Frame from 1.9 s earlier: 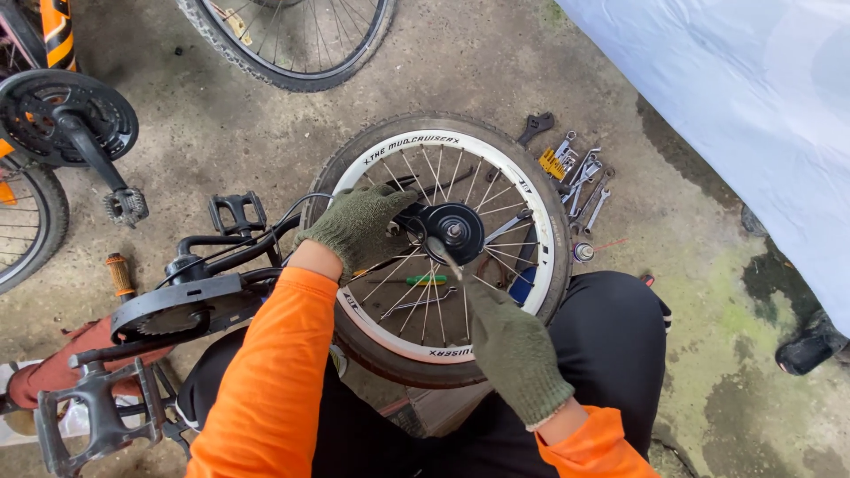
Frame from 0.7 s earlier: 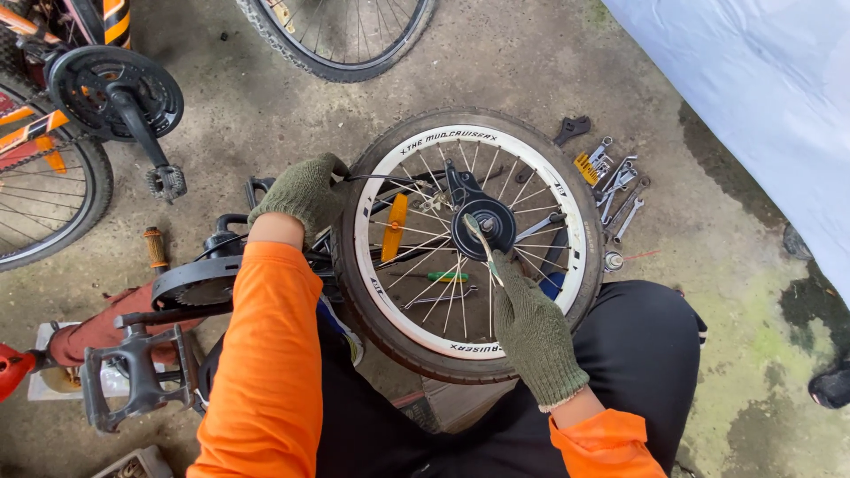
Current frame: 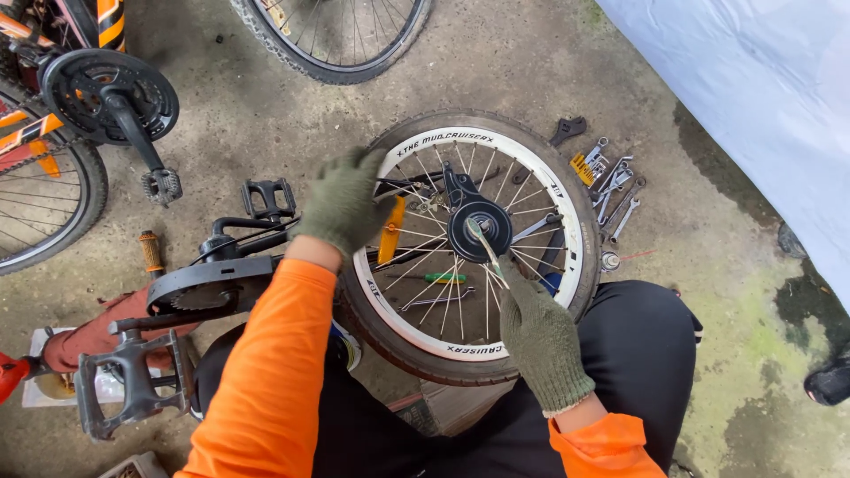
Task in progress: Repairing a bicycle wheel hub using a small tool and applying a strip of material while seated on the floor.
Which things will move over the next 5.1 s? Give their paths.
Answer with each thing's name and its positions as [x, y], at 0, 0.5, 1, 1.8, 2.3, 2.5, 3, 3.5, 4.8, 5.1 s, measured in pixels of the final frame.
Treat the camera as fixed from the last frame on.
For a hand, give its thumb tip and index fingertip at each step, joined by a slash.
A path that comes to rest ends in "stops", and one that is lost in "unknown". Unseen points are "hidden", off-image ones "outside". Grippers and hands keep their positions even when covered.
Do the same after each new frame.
old white and green toothbrush: [487, 250] [526, 237] [505, 245] [518, 188] [525, 192] [525, 191] [518, 243] [504, 249] [505, 239] [505, 248]
thin black brake cable: [393, 182] [362, 175] stops
left hand: [391, 205]/[384, 153] [459, 244]/[457, 188] [480, 254]/[464, 188] [468, 237]/[458, 221] [461, 240]/[455, 217] [459, 240]/[452, 214] [461, 235]/[453, 220] [462, 234]/[455, 222] [464, 239]/[453, 225] [463, 242]/[456, 224]
right hand: [504, 292]/[497, 267] [537, 284]/[541, 250] [505, 291]/[509, 265] [495, 220]/[501, 218] [494, 228]/[499, 231] [494, 227]/[504, 229] [517, 277]/[520, 259] [513, 297]/[512, 275] [508, 282]/[515, 261] [515, 293]/[514, 271]

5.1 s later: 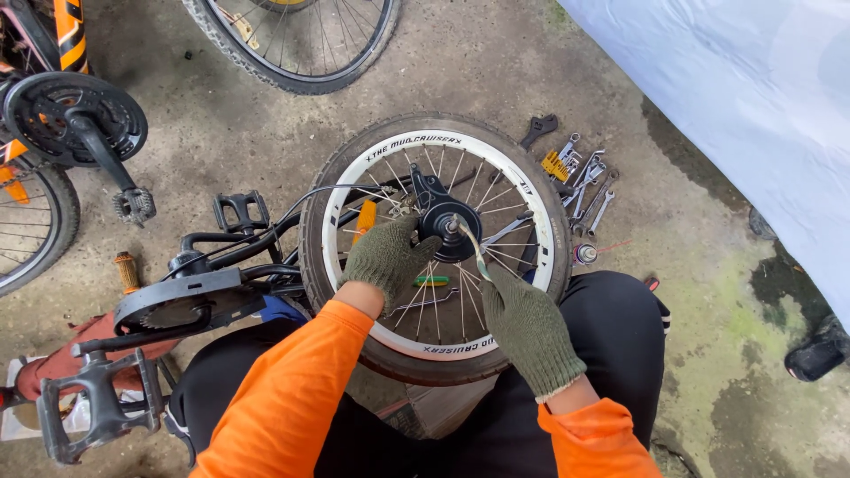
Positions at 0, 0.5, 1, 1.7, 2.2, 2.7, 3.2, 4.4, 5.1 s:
old white and green toothbrush: [475, 247] [477, 250] [480, 244] [463, 198] [445, 177] [453, 150] [457, 160] [449, 165] [416, 118]
thin black brake cable: [331, 186] [331, 186] [331, 186] [331, 186] [331, 186] [309, 190] [314, 189] [303, 195] [292, 203]
left hand: [434, 244]/[427, 227] [433, 242]/[422, 230] [434, 241]/[420, 230] [436, 237]/[416, 187] [437, 234]/[416, 191] [400, 222]/[410, 180] [405, 200]/[408, 190] [396, 186]/[395, 163] [390, 189]/[389, 185]
right hand: [488, 291]/[486, 269] [487, 298]/[489, 283] [489, 291]/[489, 263] [487, 219]/[482, 211] [466, 201]/[467, 190] [473, 195]/[473, 177] [467, 198]/[468, 183] [450, 196]/[461, 183] [422, 164]/[425, 142]

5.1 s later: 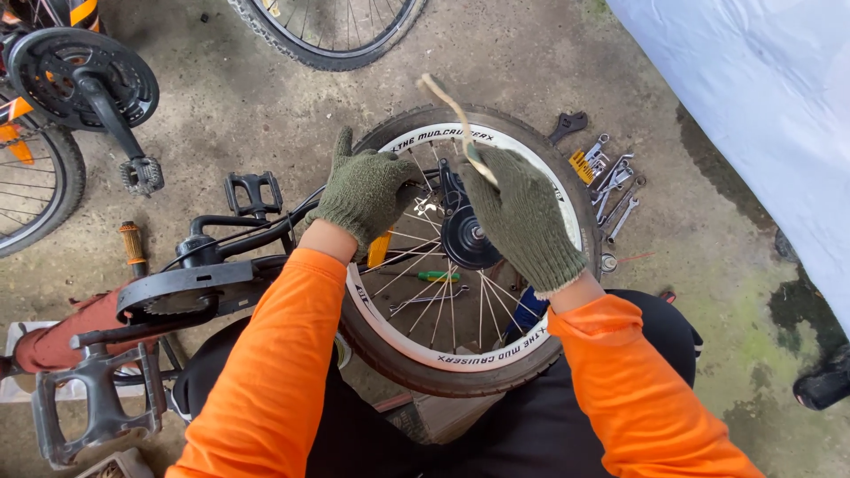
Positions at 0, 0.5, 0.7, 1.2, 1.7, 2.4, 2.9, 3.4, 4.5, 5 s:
old white and green toothbrush: [462, 122] [429, 138] [424, 152] [407, 163] [400, 170] [400, 165] [402, 159] [405, 155] [401, 164] [404, 157]
left hand: [419, 190]/[417, 185] [417, 177]/[417, 169] [415, 184]/[408, 171] [417, 194]/[410, 188] [420, 191]/[405, 192] [412, 191]/[412, 175] [405, 190]/[404, 190] stops
right hand: [463, 173]/[469, 149] [441, 181]/[446, 150] [436, 202]/[443, 167] [432, 205]/[433, 194] [423, 208]/[422, 179] [416, 216]/[416, 180] [418, 205]/[421, 168] [423, 202]/[427, 168] stops

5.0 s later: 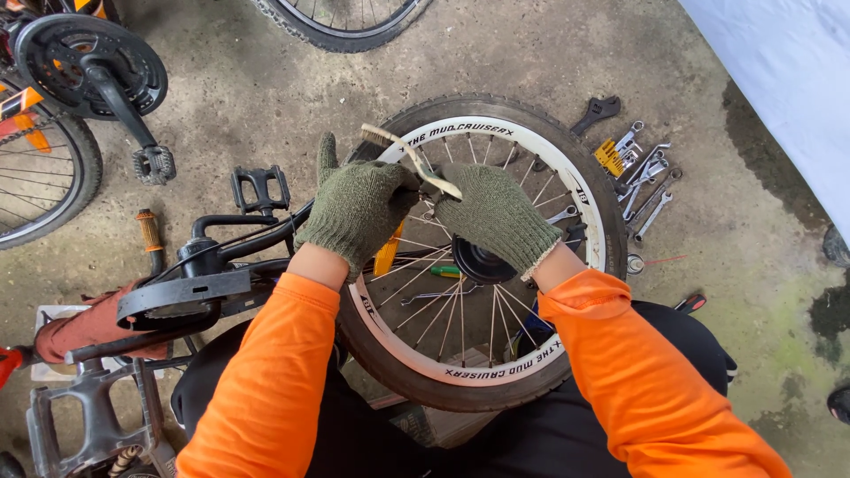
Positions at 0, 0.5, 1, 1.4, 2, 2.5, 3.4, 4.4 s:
left hand: [412, 194]/[414, 195] [412, 195]/[413, 198] [413, 191]/[412, 199] [413, 192]/[412, 198] [415, 191]/[412, 196] [413, 191]/[412, 194] [414, 188]/[411, 194] [431, 196]/[419, 182]
right hand: [438, 207]/[438, 171] [437, 202]/[438, 170] [436, 205]/[438, 167] [436, 205]/[439, 167] [440, 208]/[442, 174] [439, 206]/[439, 188] [445, 208]/[442, 200] [447, 205]/[448, 194]

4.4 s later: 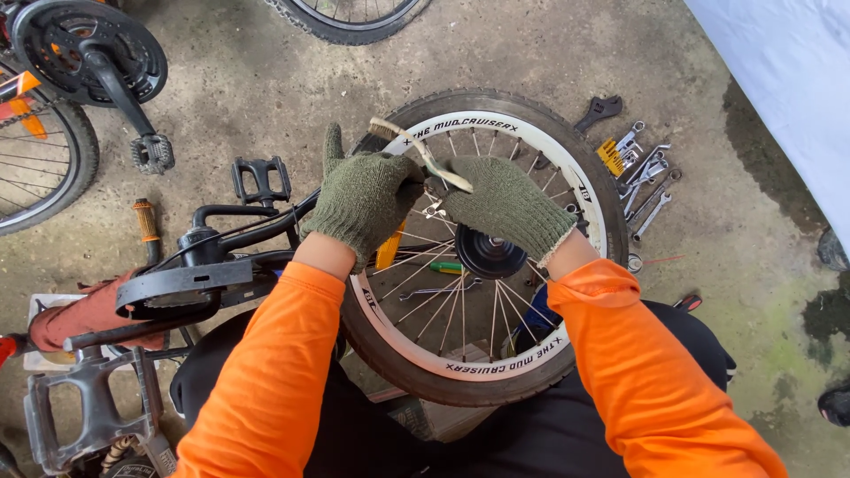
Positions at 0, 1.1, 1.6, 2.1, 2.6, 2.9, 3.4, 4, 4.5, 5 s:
old white and green toothbrush: [422, 150] [425, 151] [426, 147] [427, 146] [423, 156] [422, 155] [423, 159] [427, 153] [442, 149] [488, 109]
thin black brake cable: [308, 199] [308, 197] [298, 206] [302, 204] [302, 203] [301, 202] [304, 200] [304, 201] [324, 185] [331, 179]
left hand: [434, 191]/[422, 177] [417, 183]/[415, 185] [408, 182]/[409, 185] [411, 184]/[410, 187] [411, 182]/[410, 186] [412, 180]/[411, 184] [426, 191]/[420, 165] [412, 184]/[410, 186] [440, 188]/[437, 169] [446, 197]/[453, 187]
right hand: [449, 201]/[451, 190] [454, 199]/[446, 184] [451, 198]/[454, 192] [454, 199]/[457, 185] [454, 204]/[449, 187] [451, 205]/[446, 186] [448, 199]/[442, 186] [452, 204]/[450, 185] [457, 204]/[462, 168] [487, 168]/[499, 141]

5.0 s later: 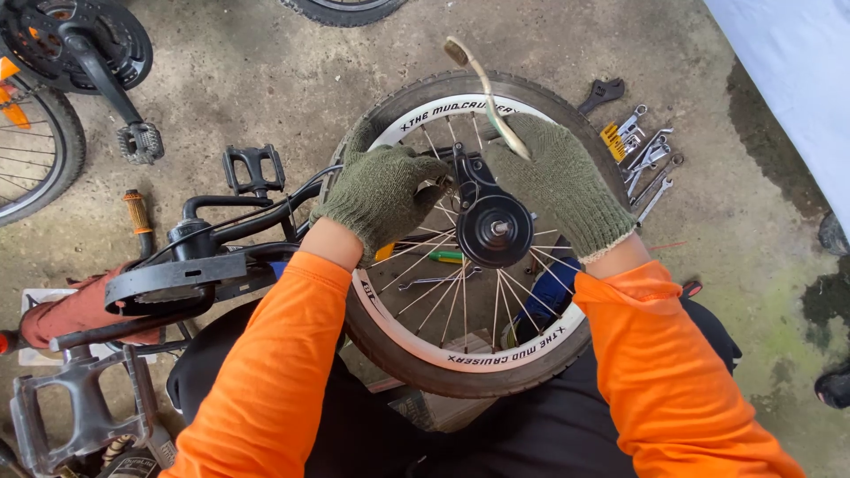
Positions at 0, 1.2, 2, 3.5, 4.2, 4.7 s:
old white and green toothbrush: [486, 97] [504, 170] [498, 167] [493, 172] stops
thin black brake cable: [325, 171] [338, 165] [334, 167] [306, 187] [298, 194] [305, 189]
left hand: [444, 189]/[450, 178] [450, 192]/[453, 173] [455, 183]/[451, 171] [432, 179]/[428, 176] [426, 178]/[417, 178] [428, 179]/[421, 175]
right hand: [486, 158]/[497, 130] [490, 206]/[526, 209] [501, 213]/[521, 192] [486, 212]/[508, 186] stops

